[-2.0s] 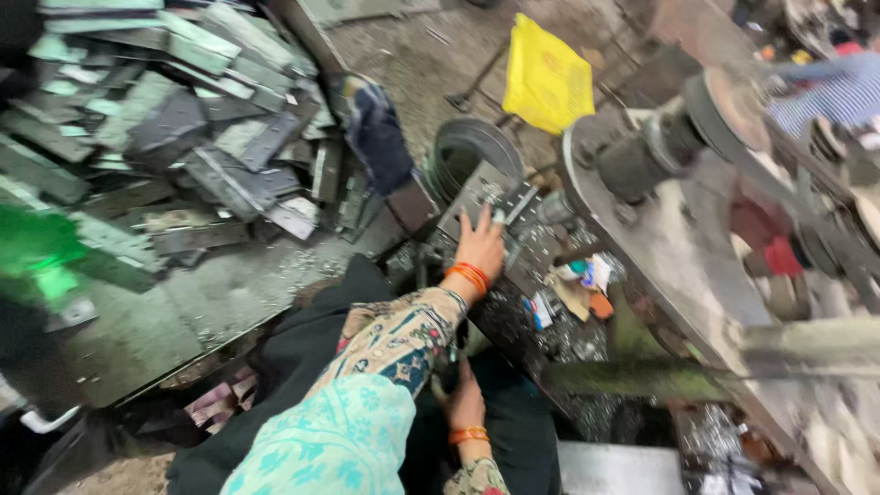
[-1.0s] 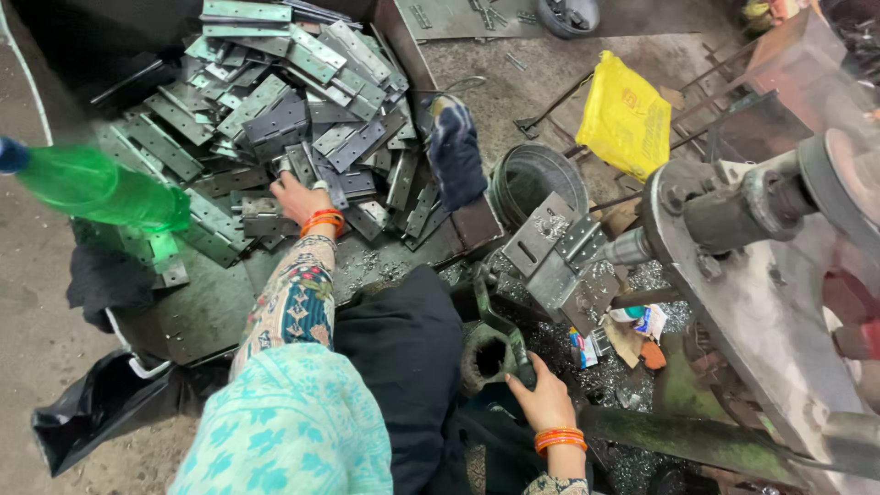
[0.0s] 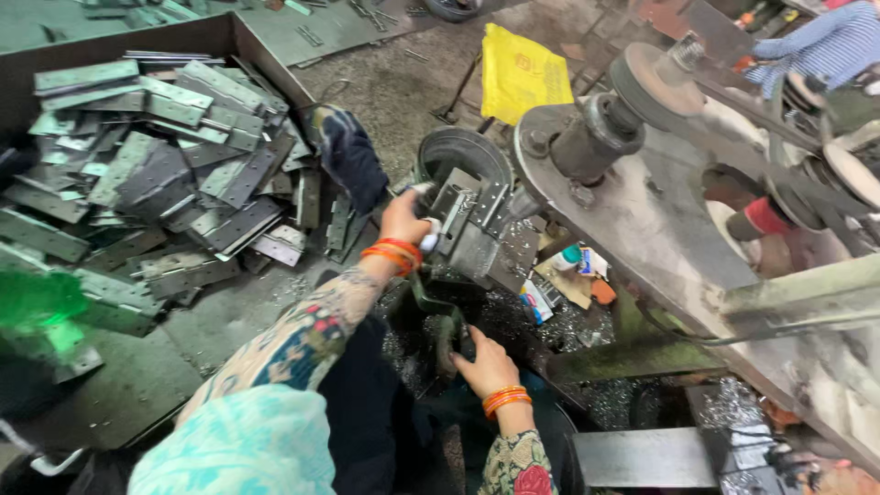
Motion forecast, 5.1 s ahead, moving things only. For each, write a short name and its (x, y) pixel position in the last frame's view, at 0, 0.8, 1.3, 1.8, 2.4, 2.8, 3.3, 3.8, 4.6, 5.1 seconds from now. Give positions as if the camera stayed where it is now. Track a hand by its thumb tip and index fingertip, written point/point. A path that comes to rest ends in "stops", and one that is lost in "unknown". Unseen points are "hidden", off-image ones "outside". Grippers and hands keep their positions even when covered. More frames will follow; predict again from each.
dark metal machine lever with black grip: (455, 319) (458, 329) (456, 339) (449, 354) (448, 353) (453, 343) (442, 353) (455, 334) (470, 326) (462, 332)
steel hinge: (451, 213) (485, 225) (487, 220) (485, 228) (483, 225) (480, 213) (484, 209) (485, 224) (489, 249) (482, 270)
left hand: (431, 225)/(426, 189) (463, 269)/(464, 258) (465, 262)/(462, 255) (471, 256)/(467, 249) (475, 249)/(473, 245) (478, 249)/(472, 239) (477, 231)/(474, 220) (467, 257)/(462, 252) (459, 270)/(468, 257) (448, 255)/(455, 228)
right hand: (453, 356)/(472, 325) (453, 363)/(473, 330) (451, 377)/(472, 339) (432, 386)/(459, 359) (441, 378)/(463, 360) (436, 368)/(460, 344) (430, 381)/(455, 353) (451, 364)/(471, 337) (485, 332)/(506, 311) (500, 306)/(508, 285)

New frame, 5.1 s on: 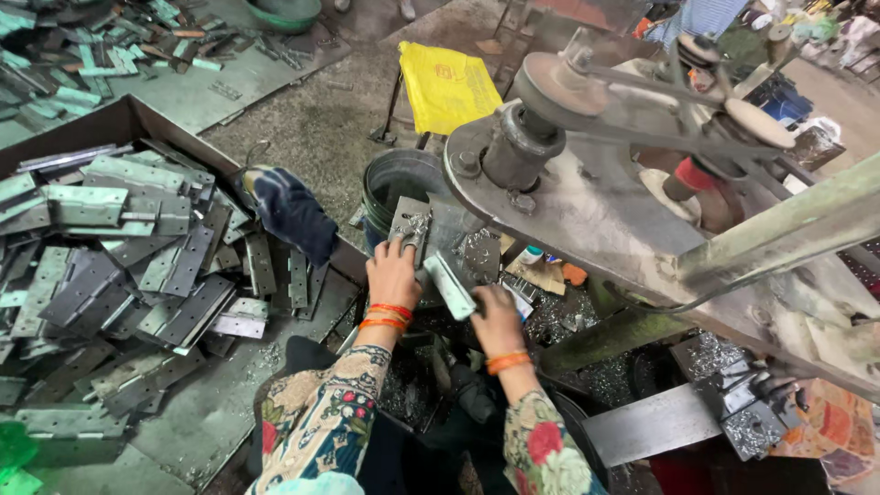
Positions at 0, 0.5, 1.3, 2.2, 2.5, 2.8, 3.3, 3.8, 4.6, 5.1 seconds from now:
dark metal machine lever with black grip: (447, 351) (446, 348) (444, 373) (441, 382) (447, 360) (446, 378) (440, 349) stops
steel hinge: (450, 285) (445, 260) (441, 252) (445, 237) (446, 233) stops
left hand: (412, 279)/(411, 251) (433, 303)/(434, 285) (434, 281)/(432, 275) (444, 279)/(439, 275) (444, 267)/(438, 266) (446, 256)/(439, 248) (335, 279)/(328, 267) (220, 333)/(187, 315) (277, 368)/(262, 357) (271, 351)/(261, 331)
right hand: (477, 315)/(478, 292) (454, 374)/(469, 334) (447, 415)/(461, 369) (434, 421)/(452, 381) (454, 391)/(466, 352) (436, 412)/(455, 378) (449, 384)/(461, 348) stops

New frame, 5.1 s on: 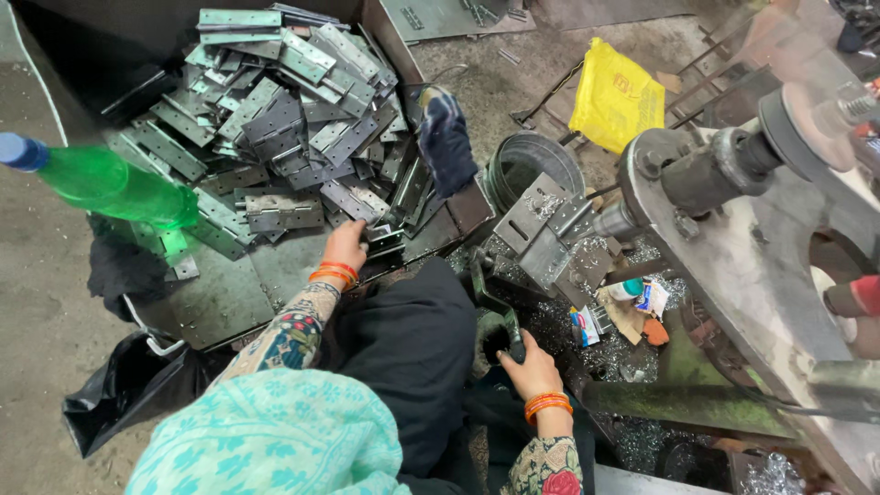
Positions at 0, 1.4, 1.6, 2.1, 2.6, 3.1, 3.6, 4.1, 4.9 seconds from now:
dark metal machine lever with black grip: (510, 322) (491, 347) (495, 342) (490, 349) (506, 327) (495, 345) (484, 351) (501, 337) (486, 352)
steel hinge: (381, 231) (550, 240) (551, 238) (560, 234) (562, 229) stops
left hand: (365, 244)/(366, 224) (518, 272)/(526, 257) (520, 267)/(526, 257) (527, 267)/(527, 260) (530, 264)/(529, 257) (535, 257)/(536, 248) (544, 253)/(544, 244) (547, 244)/(544, 234) (550, 249)/(544, 239)
right hand: (500, 352)/(524, 328) (474, 368)/(502, 348) (481, 368)/(510, 343) (473, 372)/(506, 351) (498, 357)/(520, 336) (477, 371)/(507, 350) (462, 376)/(495, 354) (491, 370)/(518, 342) (467, 376)/(498, 358)

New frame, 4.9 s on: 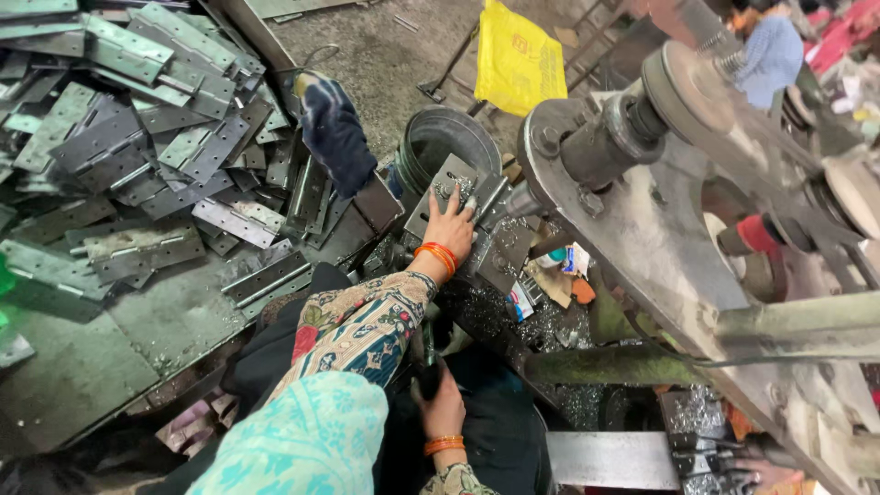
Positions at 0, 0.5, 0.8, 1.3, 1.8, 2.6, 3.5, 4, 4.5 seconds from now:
dark metal machine lever with black grip: (429, 351) (444, 328) (445, 327) (449, 324) (446, 331) (433, 344) (435, 338) (431, 350) (444, 328)
steel hinge: (485, 203) (482, 210) (469, 251) (478, 234) (494, 250) (471, 235) (479, 210) stops
left hand: (473, 233)/(466, 223) (463, 246)/(461, 238) (446, 289)/(441, 278) (459, 271)/(462, 258) (444, 228)/(445, 206) (451, 264)/(451, 252) (461, 245)/(460, 239) (468, 239)/(466, 236) (471, 240)/(466, 232)
right hand: (414, 380)/(442, 354) (440, 360)/(460, 328) (440, 361)/(459, 326) (453, 347)/(469, 324) (513, 282)/(527, 273) (420, 381)/(448, 344) (421, 374)/(448, 346) (416, 380)/(445, 350) (445, 360)/(462, 329)

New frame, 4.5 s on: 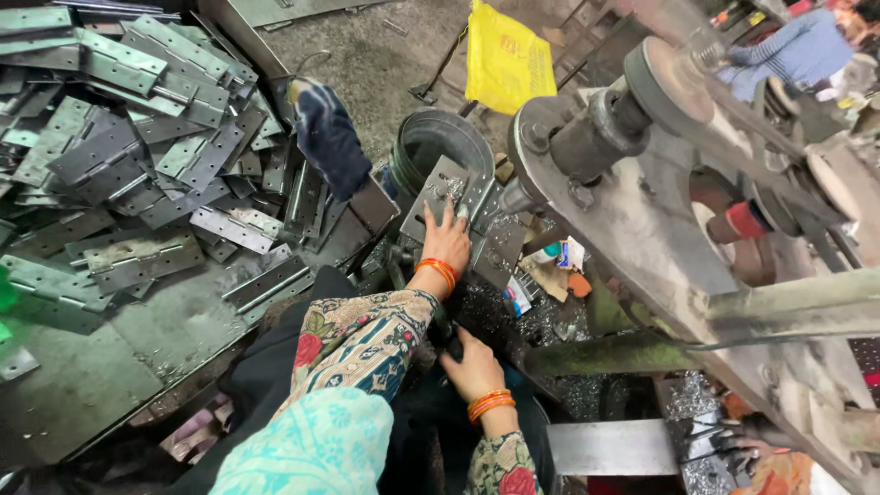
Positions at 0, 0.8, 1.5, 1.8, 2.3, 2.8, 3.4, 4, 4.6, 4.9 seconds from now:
dark metal machine lever with black grip: (444, 326) (441, 315) (441, 314) (440, 311) (443, 320) (436, 343) (446, 322) (446, 320) (437, 335) (440, 329)
steel hinge: (264, 283) (264, 283) (279, 260) (357, 227) (475, 223) (479, 214) (479, 203) stops
left hand: (468, 239)/(462, 232) (356, 250)/(355, 227) (271, 271)/(267, 245) (331, 219)/(321, 183) (447, 275)/(446, 258) (448, 262)/(447, 252) (459, 250)/(454, 242) (462, 242)/(459, 238) (462, 243)/(458, 232) (466, 233)/(460, 222)
right hand: (446, 357)/(461, 327) (443, 348)/(459, 324) (439, 347)/(458, 319) (434, 349)/(451, 323) (439, 355)/(459, 322) (422, 377)/(448, 343) (444, 357)/(459, 328) (445, 351)/(464, 327) (425, 366)/(449, 340) (437, 365)/(456, 334)

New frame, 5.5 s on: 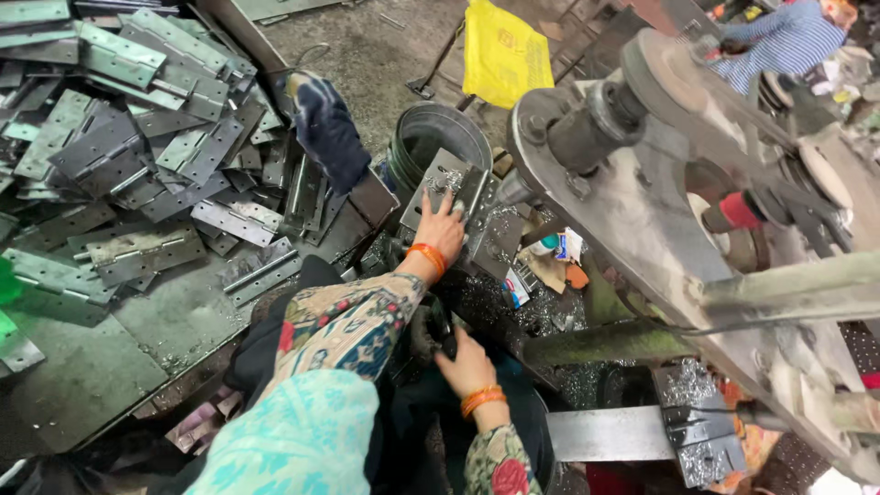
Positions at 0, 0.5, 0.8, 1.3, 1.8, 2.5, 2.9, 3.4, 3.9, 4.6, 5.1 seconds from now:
dark metal machine lever with black grip: (440, 323) (445, 322) (448, 317) (450, 319) (455, 315) (439, 330) (433, 345) (445, 322) (434, 342) (434, 350) (408, 336)
steel hinge: (474, 201) (461, 244) (467, 232) (482, 251) (466, 239) (469, 225) (473, 211) (473, 206) (475, 205) (485, 195) (428, 219)
steel hinge: (261, 271) (261, 271) (261, 271) (261, 271) (261, 271) (261, 271) (261, 271) (261, 271) (261, 271) (261, 271) (229, 318)
left hand: (462, 236)/(460, 224) (446, 280)/(444, 267) (458, 262)/(460, 250) (445, 223)/(446, 195) (446, 264)/(449, 248) (455, 248)/(450, 243) (458, 244)/(455, 239) (461, 236)/(459, 233) (461, 251)/(457, 243) (472, 235)/(465, 226) (217, 320)/(214, 303)
right hand: (438, 357)/(457, 327) (439, 353)/(458, 320) (457, 336)/(473, 315) (500, 285)/(508, 268) (452, 330)/(475, 296) (427, 361)/(451, 330) (419, 374)/(449, 343) (443, 351)/(460, 323) (422, 369)/(447, 344) (422, 373)/(444, 350) (405, 371)/(422, 339)

